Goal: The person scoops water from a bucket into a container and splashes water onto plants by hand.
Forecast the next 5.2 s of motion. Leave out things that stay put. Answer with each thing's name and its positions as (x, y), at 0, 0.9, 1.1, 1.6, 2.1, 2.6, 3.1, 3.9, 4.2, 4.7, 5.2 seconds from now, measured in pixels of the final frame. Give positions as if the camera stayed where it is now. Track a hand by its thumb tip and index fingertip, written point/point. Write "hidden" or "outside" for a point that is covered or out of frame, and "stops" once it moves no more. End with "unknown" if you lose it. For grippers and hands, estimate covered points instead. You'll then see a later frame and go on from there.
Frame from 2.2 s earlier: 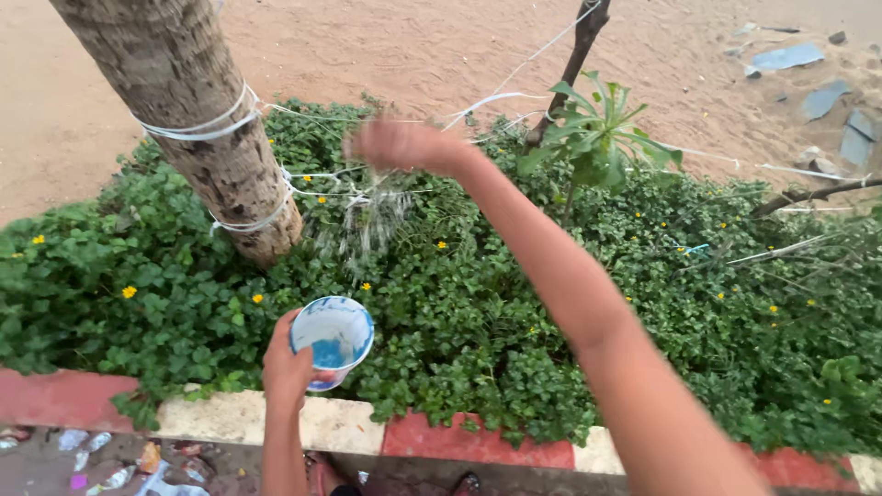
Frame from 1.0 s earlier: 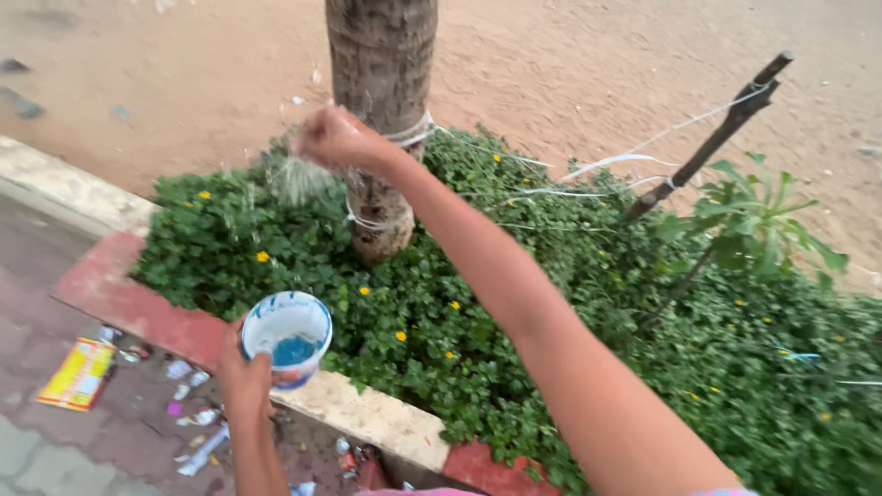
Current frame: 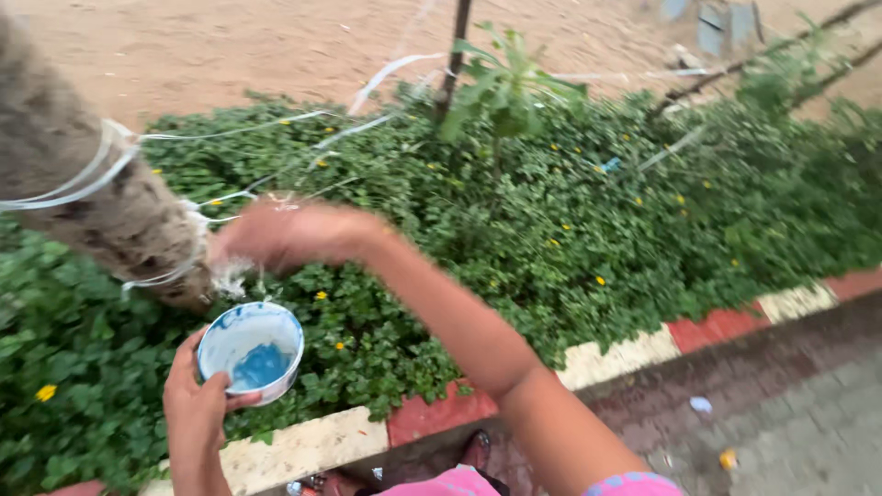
small white plastic tub with blue paint stains: (252, 353) (413, 318) (456, 320) (525, 284) (640, 268) (691, 250) (695, 226) (771, 225) (765, 215) (834, 237) (879, 222)
left hand: (224, 379)/(210, 329) (388, 315)/(394, 279) (433, 315)/(439, 282) (506, 283)/(511, 251) (623, 260)/(629, 236) (675, 241)/(680, 220) (686, 219)/(685, 197) (761, 218)/(762, 200) (758, 210)/(757, 190) (826, 229)/(826, 215) (872, 212)/(872, 197)
right hand: (263, 255)/(249, 267) (411, 313)/(400, 306) (413, 339)/(411, 333) (640, 156)/(635, 165) (615, 267)/(603, 261) (820, 169)/(798, 179) (847, 153)/(841, 157) outside outside (769, 253)/(756, 249) outside

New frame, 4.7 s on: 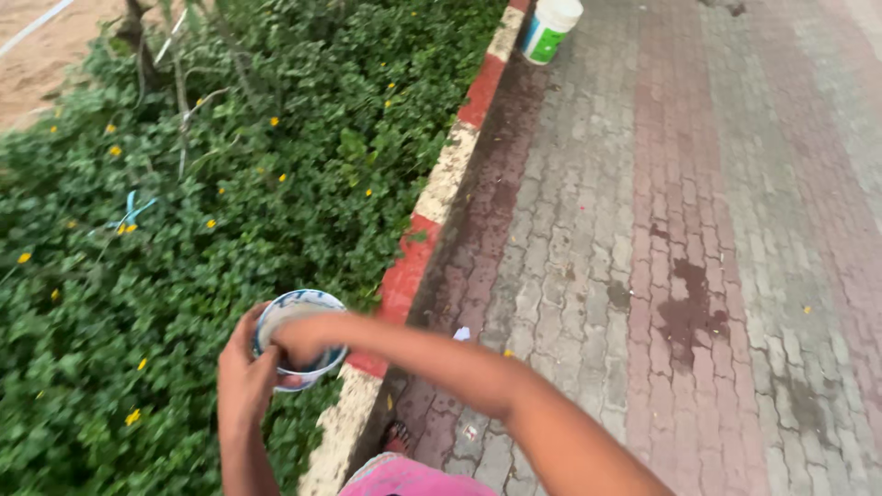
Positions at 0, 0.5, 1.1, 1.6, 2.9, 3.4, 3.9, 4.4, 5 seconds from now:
small white plastic tub with blue paint stains: (300, 339) (338, 251) (396, 155) (418, 96) (402, 52) (470, 19) outside outside outside
left hand: (272, 356)/(268, 310) (312, 260)/(305, 218) (376, 150)/(371, 126) (399, 96)/(389, 72) (392, 57)/(374, 30) (458, 16)/outside outside outside outside
right hand: (293, 358)/(282, 358) (401, 34)/(395, 54) (390, 177)/(373, 179) outside outside (470, 10)/(455, 11) outside outside outside

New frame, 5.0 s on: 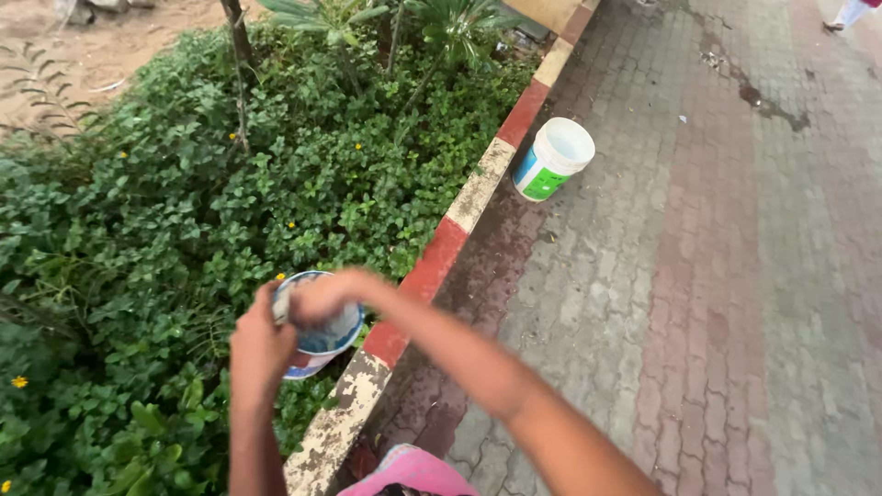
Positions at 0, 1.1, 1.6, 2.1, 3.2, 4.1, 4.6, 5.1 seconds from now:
small white plastic tub with blue paint stains: (317, 324) (352, 274) (323, 246) (418, 203) (477, 124) (427, 104) (500, 78) (508, 41)
left hand: (281, 323)/(279, 281) (322, 271)/(316, 237) (297, 252)/(285, 217) (395, 200)/(385, 171) (461, 123)/(449, 101) (414, 100)/(406, 85) (488, 75)/(476, 55) (502, 40)/(483, 24)
right hand: (300, 330)/(305, 330) (327, 286)/(327, 295) (369, 93)/(374, 110) (393, 211)/(390, 215) (469, 115)/(454, 113) outside (479, 111)/(475, 113) outside

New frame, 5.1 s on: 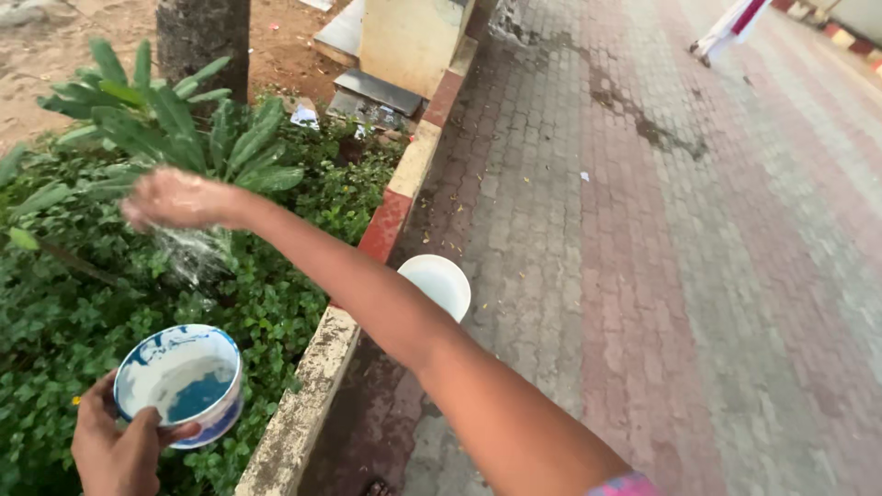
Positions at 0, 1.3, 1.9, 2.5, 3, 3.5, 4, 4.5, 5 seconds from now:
small white plastic tub with blue paint stains: (181, 386) (235, 284) (285, 271) (223, 255) (327, 224) (332, 185) (314, 231) (258, 291) (169, 405)
left hand: (149, 411)/(116, 377) (208, 296)/(192, 265) (255, 280)/(243, 250) (196, 264)/(178, 236) (304, 228)/(297, 198) (316, 196)/(298, 173) (303, 245)/(275, 227) (246, 312)/(205, 297) (152, 436)/(100, 425)
right hand: (100, 199)/(115, 203) (223, 77)/(212, 82) (271, 275)/(285, 280) (290, 30)/(299, 42) (306, 283)/(300, 279) (353, 63)/(357, 73) (376, 164)/(378, 172) (307, 205)/(305, 215) (216, 341)/(217, 350)

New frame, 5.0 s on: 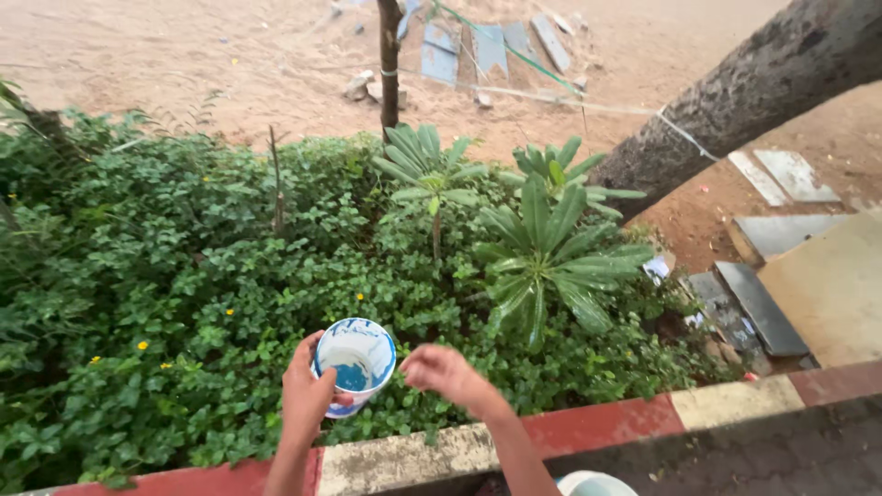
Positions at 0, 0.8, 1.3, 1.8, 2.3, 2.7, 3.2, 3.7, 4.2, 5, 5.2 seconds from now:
small white plastic tub with blue paint stains: (354, 365) (417, 324) (418, 318) (365, 289) (210, 263) (302, 273) (350, 258) (223, 291) (274, 279) (226, 295) (291, 289)
left hand: (329, 373)/(324, 336) (409, 348)/(380, 274) (429, 358)/(419, 334) (381, 319)/(371, 298) (237, 290)/(207, 287) (326, 303)/(307, 280) (367, 289)/(354, 267) (247, 307)/(215, 308) (295, 313)/(274, 289) (245, 321)/(218, 310) (303, 323)/(291, 299)
right hand: (411, 363)/(406, 367) (438, 342)/(431, 334) (457, 360)/(429, 348) (352, 304)/(359, 305) (316, 84)/(305, 90) (316, 266)/(310, 260) (352, 296)/(329, 275) (306, 124)/(294, 109) (273, 317)/(257, 316) (289, 191)/(278, 188) (302, 319)/(294, 314)

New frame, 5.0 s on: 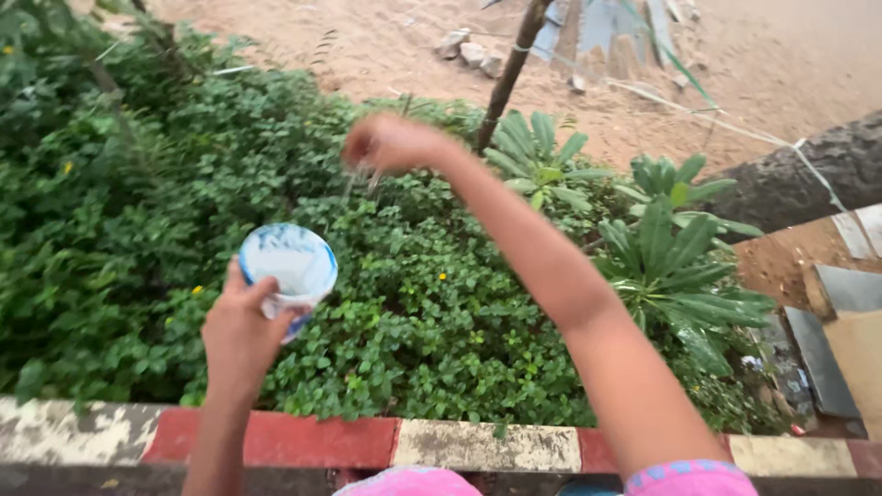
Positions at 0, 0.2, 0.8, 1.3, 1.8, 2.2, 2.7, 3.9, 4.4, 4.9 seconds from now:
small white plastic tub with blue paint stains: (288, 277) (353, 281) (444, 265) (560, 310) (582, 292) (588, 337) (631, 294) (341, 337) outside outside
left hand: (303, 309)/(278, 291) (359, 319)/(350, 291) (453, 299)/(430, 281) (557, 353)/(564, 328) (583, 326)/(566, 300) (579, 369)/(583, 335) (617, 334)/(613, 304) (356, 377)/(329, 359) outside outside
right hand: (364, 170)/(352, 164) (348, 302)/(340, 294) (585, 181)/(580, 167) (510, 331)/(500, 315) (718, 249)/(715, 240) (591, 323)/(583, 318) (795, 243)/(773, 242) (384, 289)/(362, 274) (15, 437)/outside outside

